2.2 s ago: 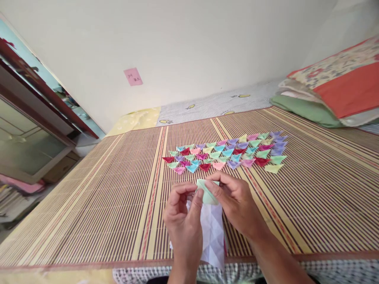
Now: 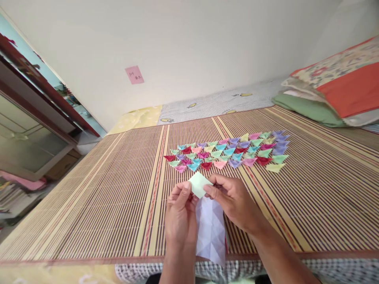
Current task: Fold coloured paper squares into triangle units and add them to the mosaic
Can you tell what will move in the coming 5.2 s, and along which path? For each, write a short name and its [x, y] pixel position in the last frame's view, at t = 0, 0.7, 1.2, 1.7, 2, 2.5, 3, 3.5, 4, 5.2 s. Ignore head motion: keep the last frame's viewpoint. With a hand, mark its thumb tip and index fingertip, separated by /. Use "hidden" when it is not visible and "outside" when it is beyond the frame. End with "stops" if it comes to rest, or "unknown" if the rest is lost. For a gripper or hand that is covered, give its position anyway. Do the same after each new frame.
left hand: [192, 182]/[188, 186] [189, 182]/[185, 185] [190, 181]/[186, 185] [194, 182]/[188, 187] [199, 184]/[192, 186] [197, 181]/[200, 188] [200, 185]/[199, 191] [195, 182]/[196, 191] [203, 184]/[201, 188] [191, 184]/[183, 185]
right hand: [202, 185]/[207, 197] [210, 180]/[211, 186] [207, 179]/[213, 185] [208, 178]/[212, 187] [210, 177]/[216, 184] [211, 177]/[213, 176] [205, 184]/[207, 187] [199, 190]/[205, 194] [204, 182]/[208, 193] [202, 178]/[206, 194]

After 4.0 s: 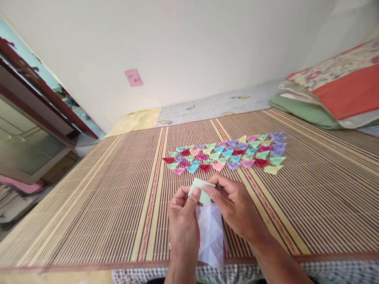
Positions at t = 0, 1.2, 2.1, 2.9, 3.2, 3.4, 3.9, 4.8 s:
pale green folded paper: [201, 191] [198, 181] [201, 192] [205, 194] [206, 195] [206, 196] [206, 197] [210, 195]
left hand: [200, 187]/[199, 192] [189, 187]/[181, 188] [197, 198]/[193, 187] [200, 193]/[200, 197] [199, 192]/[198, 196] [200, 191]/[199, 196] [200, 190]/[198, 196] [202, 190]/[204, 208]
right hand: [202, 185]/[206, 196] [200, 181]/[204, 197] [209, 194]/[204, 189] [205, 191]/[207, 200] [204, 187]/[207, 195] [206, 185]/[208, 193] [205, 185]/[209, 191] [207, 182]/[210, 191]

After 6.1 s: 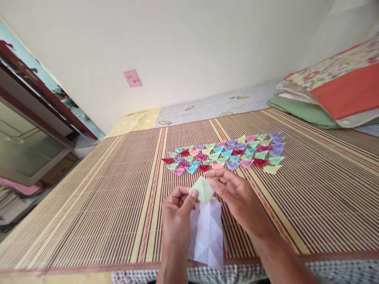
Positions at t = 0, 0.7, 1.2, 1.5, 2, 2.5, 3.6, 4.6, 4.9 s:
pale green folded paper: [203, 190] [205, 182] [200, 187] [198, 183] [196, 182] [198, 186] [202, 191] [204, 198] [196, 195]
left hand: [198, 189]/[196, 197] [209, 191]/[205, 200] [193, 188]/[193, 188] [193, 191]/[195, 192] [189, 189]/[189, 180] [192, 190]/[191, 188] [198, 191]/[199, 194] [197, 190]/[197, 197] [191, 187]/[189, 193]
right hand: [209, 181]/[206, 180] [205, 186]/[208, 197] [206, 186]/[203, 190] [204, 191]/[201, 191] [204, 187]/[201, 192] [204, 187]/[205, 193] [205, 185]/[203, 174] [206, 182]/[202, 188] [196, 193]/[204, 203]

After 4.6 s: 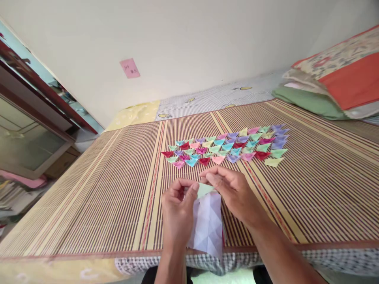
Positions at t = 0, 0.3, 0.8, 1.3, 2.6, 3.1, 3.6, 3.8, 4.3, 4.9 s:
pale green folded paper: [204, 190] [196, 187] [200, 192] [198, 182] [197, 188] [198, 186] [202, 185] [202, 187] [195, 183] [195, 184]
left hand: [197, 182]/[197, 189] [190, 179]/[189, 185] [199, 186]/[195, 191] [195, 180]/[192, 186] [195, 180]/[194, 187] [194, 181]/[191, 185] [196, 179]/[198, 185] [200, 179]/[207, 182] [198, 181]/[197, 180] [193, 178]/[194, 189]
right hand: [206, 174]/[202, 180] [196, 185]/[204, 195] [203, 179]/[214, 198] [191, 193]/[199, 204] [201, 185]/[197, 183] [202, 186]/[192, 179] [206, 181]/[195, 183] [210, 181]/[195, 183] [208, 180]/[192, 179] [200, 180]/[201, 188]

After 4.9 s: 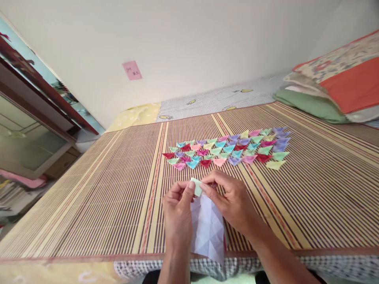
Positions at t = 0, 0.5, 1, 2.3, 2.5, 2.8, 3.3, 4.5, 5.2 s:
pale green folded paper: [197, 187] [203, 194] [206, 188] [207, 183] [205, 187] [206, 191] [206, 192] [204, 188] [202, 187]
left hand: [194, 181]/[195, 191] [201, 185]/[201, 197] [216, 194]/[204, 199] [205, 187]/[203, 199] [201, 190]/[198, 205] [200, 196]/[200, 208] [203, 196]/[199, 210] [201, 191]/[203, 187] [196, 191]/[196, 187]
right hand: [201, 183]/[202, 191] [202, 184]/[202, 193] [208, 178]/[208, 186] [208, 174]/[210, 184] [207, 179]/[202, 182] [206, 180]/[204, 188] [207, 181]/[210, 195] [202, 181]/[207, 183] [206, 192]/[202, 186]

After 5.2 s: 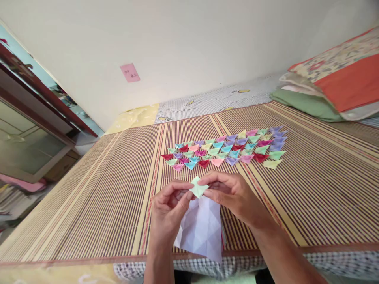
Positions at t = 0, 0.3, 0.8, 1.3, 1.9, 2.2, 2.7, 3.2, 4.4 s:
pale green folded paper: [198, 188] [197, 187] [196, 186] [197, 187] [205, 234] hidden hidden outside [187, 169]
left hand: [193, 192]/[192, 187] [192, 190]/[192, 191] [190, 185]/[190, 189] [194, 187]/[194, 190] [206, 239]/[199, 235] unknown
right hand: [203, 192]/[198, 187] [201, 188]/[200, 190] [201, 181]/[201, 187] [202, 182]/[203, 186] [211, 238]/[210, 236] unknown

